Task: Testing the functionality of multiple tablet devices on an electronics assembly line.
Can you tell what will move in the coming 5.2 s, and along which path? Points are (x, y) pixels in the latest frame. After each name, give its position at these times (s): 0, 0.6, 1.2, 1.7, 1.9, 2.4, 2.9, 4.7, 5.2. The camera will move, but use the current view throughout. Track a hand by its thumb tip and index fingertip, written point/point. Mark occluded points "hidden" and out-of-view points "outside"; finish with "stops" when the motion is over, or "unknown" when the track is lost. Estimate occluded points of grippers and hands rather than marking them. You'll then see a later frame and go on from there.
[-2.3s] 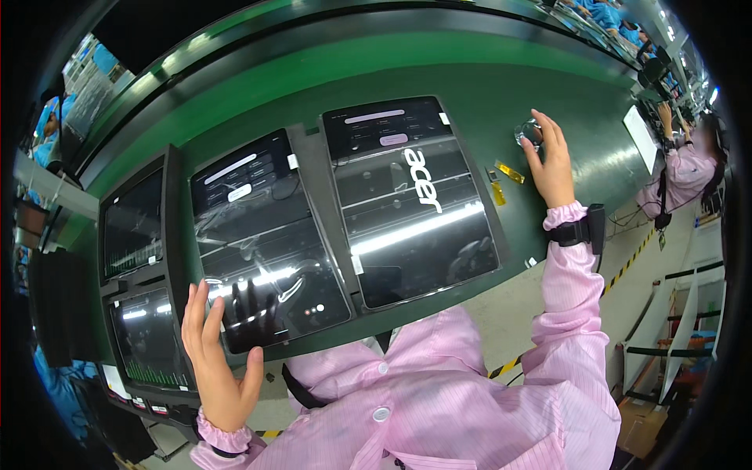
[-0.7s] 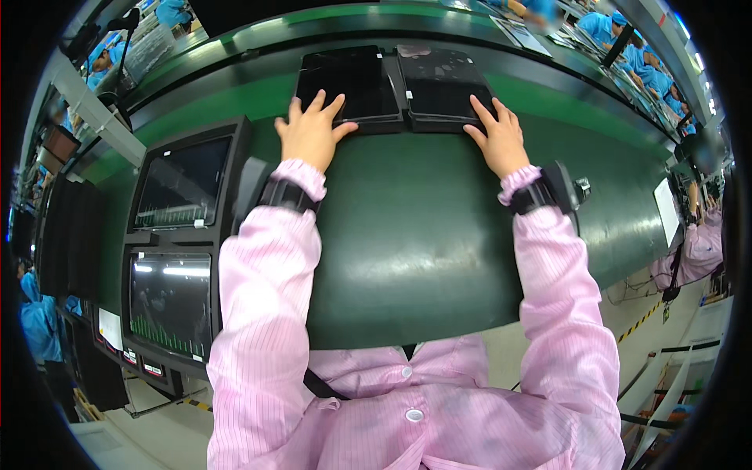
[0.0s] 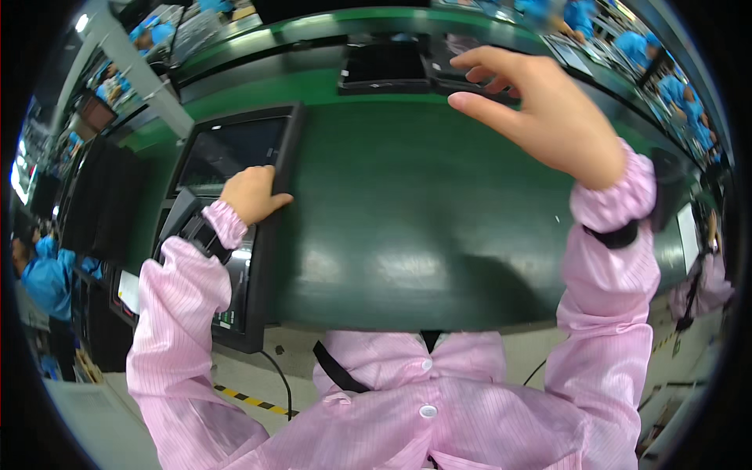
black foam tray: (229, 211) (372, 217) (396, 230) stops
tablet with colorful wallpaper: (233, 150) (436, 208) (467, 212) (477, 207) (478, 230) (474, 235) (466, 232) (467, 244) (467, 244)
tablet with green test menu: (235, 282) (290, 225) (314, 217) (314, 217) (314, 217) (314, 217) (314, 217) (326, 263) (325, 266)
memory card with yellow tape tab: hidden (584, 226) (564, 231) (564, 254) (575, 268) (527, 327) (525, 329) (518, 321) (518, 321)
memory card with yellow tape tab: (594, 233) (594, 233) (594, 233) (594, 233) (594, 233) (594, 233) (594, 233) (461, 362) (374, 373)
left hand: (287, 201)/(264, 181) (397, 326)/(401, 310) (454, 263)/(418, 196) (474, 230)/(444, 184) (456, 257)/(445, 210) (487, 320)/(512, 272) (502, 327)/(510, 278) (318, 342)/(334, 307) (349, 351)/(367, 309)
right hand: (463, 99)/(465, 61) (576, 234)/(586, 228) (562, 239)/(567, 237) (560, 256)/(557, 252) (567, 274)/(573, 269) (520, 332)/(527, 325) (519, 326)/(524, 311) (472, 360)/(482, 358) (386, 360)/(386, 367)

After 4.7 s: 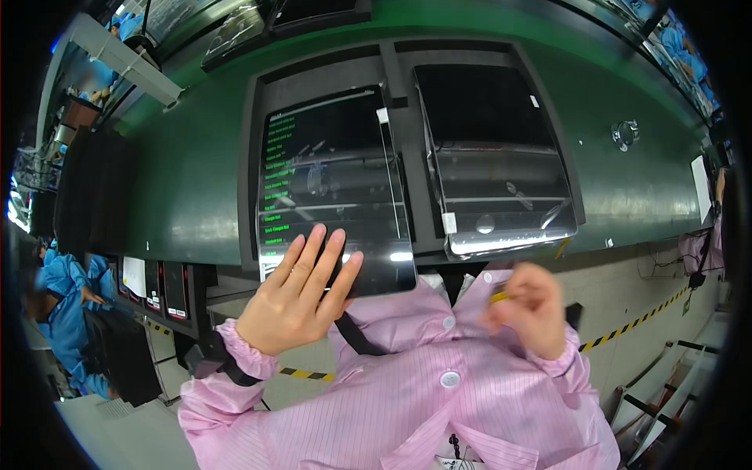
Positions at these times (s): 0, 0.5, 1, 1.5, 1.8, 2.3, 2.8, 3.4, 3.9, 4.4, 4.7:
memory card with yellow tape tab: (499, 295) (398, 316) (396, 299) (395, 294) (391, 302) stops
left hand: (331, 288)/(345, 242) (367, 296)/(384, 241) (383, 292)/(384, 243) (369, 286)/(381, 246) (355, 288)/(361, 236) (218, 239)/(225, 200) (222, 228)/(242, 188) (227, 249)/(282, 214) (194, 224)/(239, 177) (198, 261)/(252, 214) (199, 258)/(257, 214)
right hand: (508, 296)/(518, 293) (410, 301)/(411, 310) (419, 301)/(425, 250) (414, 297)/(421, 242) (564, 134)/(567, 128) (502, 158)/(527, 100) (541, 110)/(541, 75) (528, 81)/(532, 48) (550, 124)/(526, 112) (546, 114)/(532, 97) (533, 172)/(514, 146)

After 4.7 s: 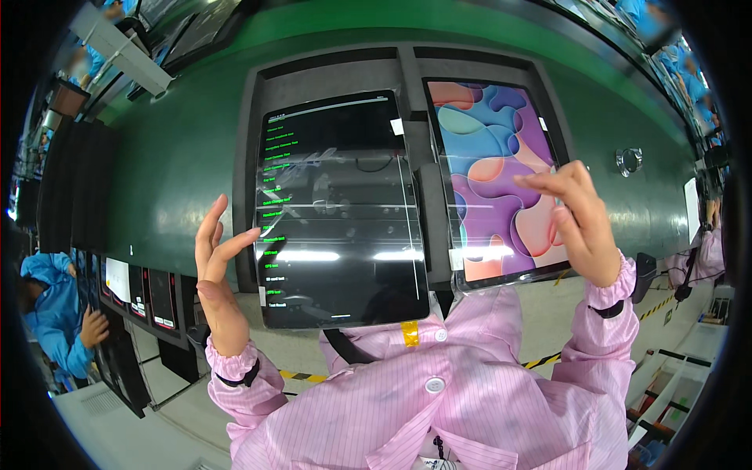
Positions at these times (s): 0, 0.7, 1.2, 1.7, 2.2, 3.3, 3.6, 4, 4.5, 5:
left hand: (196, 285)/(256, 228) (197, 295)/(268, 240) (192, 306)/(266, 232) (179, 288)/(232, 211) (163, 240)/(220, 184) (169, 242)/(221, 202) (167, 240)/(222, 202) (168, 244)/(217, 205) stops
right hand: (552, 204)/(536, 175) (542, 218)/(530, 205) (561, 232)/(538, 216) (523, 225)/(511, 197) (551, 218)/(538, 191) (500, 138)/(481, 122) (586, 168)/(575, 156) (512, 159)/(486, 141) (542, 167)/(510, 142) (537, 150)/(513, 129)

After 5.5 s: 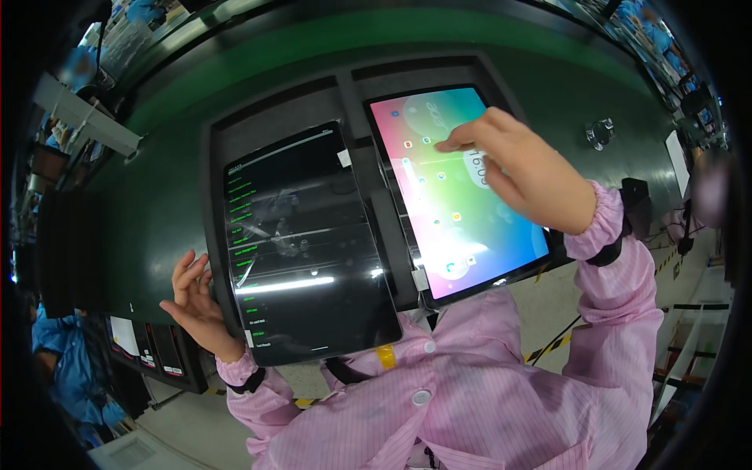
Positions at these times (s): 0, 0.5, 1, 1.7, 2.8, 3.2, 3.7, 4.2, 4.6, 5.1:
tablet with green test menu: (308, 243) (308, 243) (308, 243) (308, 243) (308, 243) (308, 243) (308, 243) (308, 243) (308, 243) (315, 219)
left hand: (160, 301)/(199, 261) (160, 304)/(198, 263) (159, 304)/(200, 265) (161, 305)/(200, 264) (161, 302)/(200, 263) (159, 300)/(198, 261) (161, 310)/(197, 258) (173, 312)/(218, 232) (227, 370)/(226, 263) (329, 330)/(212, 243)
right hand: (492, 161)/(457, 143) (473, 156)/(438, 139) (501, 144)/(469, 122) (459, 144)/(427, 129) (507, 116)/(486, 90) (524, 258)/(519, 255) (519, 269)/(533, 218) (531, 266)/(569, 162) (566, 263)/(601, 188) (550, 260)/(586, 180)

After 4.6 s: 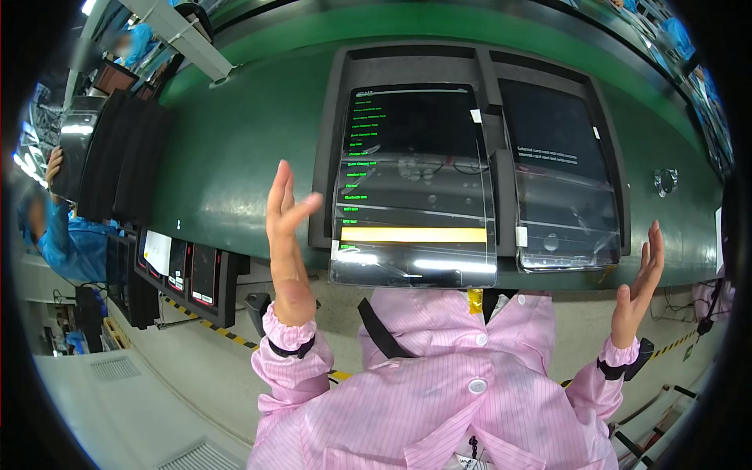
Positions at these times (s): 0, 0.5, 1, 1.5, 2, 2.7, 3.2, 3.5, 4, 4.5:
tablet with green test menu: (414, 184) (428, 177) (430, 173) stops
memory card with yellow tape tab: (476, 301) (476, 301) (476, 301) (488, 282) (486, 294) (482, 287) (483, 283) (483, 287) (477, 289) (484, 284)
left hand: (297, 301)/(323, 195) (400, 290)/(312, 171) (403, 274)/(313, 170) (415, 273)/(319, 177) (411, 269)/(318, 178) (454, 283)/(482, 234) (459, 272)/(480, 233) (459, 272)/(481, 233) (458, 282)/(487, 214) (374, 261)/(363, 208)
right hand: (619, 286)/(659, 230) (609, 278)/(648, 221) (511, 297)/(494, 286) (491, 269)/(459, 286) (483, 271)/(453, 294) (500, 270)/(488, 268) (489, 284)/(480, 270) (489, 284)/(481, 270) (479, 303)/(471, 292) (533, 295)/(528, 288)

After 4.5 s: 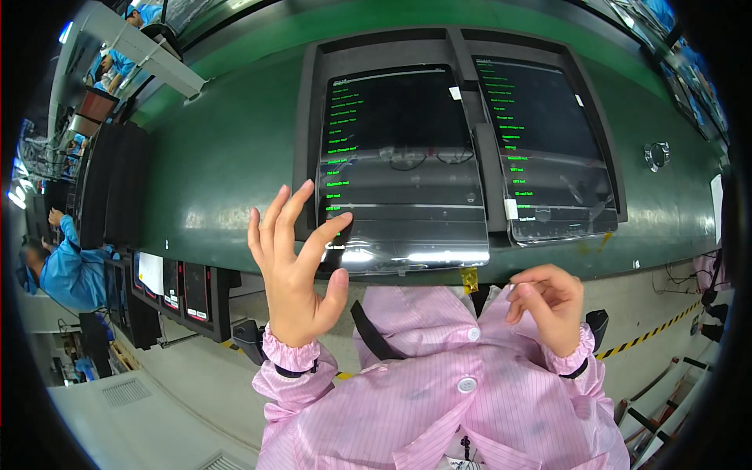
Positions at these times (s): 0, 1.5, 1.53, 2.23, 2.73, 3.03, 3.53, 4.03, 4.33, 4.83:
memory card with yellow tape tab: (470, 280) (471, 284) (471, 284) (635, 201) (635, 193) (635, 188) (634, 176) stops
left hand: (347, 269)/(333, 215) (464, 308)/(461, 243) (469, 306)/(465, 237) (351, 120)/(350, 74) (334, 89)/(352, 69) (349, 91)/(363, 67) (371, 123)/(396, 107) (370, 253)/(410, 245) (367, 161)/(395, 118) (375, 236)/(410, 221)
right hand: (522, 286)/(517, 280) (492, 272)/(477, 293) (484, 268)/(467, 291) (643, 198)/(638, 213) (547, 84)/(534, 64) (572, 73)/(561, 50) (630, 146)/(622, 137) (625, 222)/(622, 221) (635, 217)/(630, 218) (631, 213)/(627, 217)

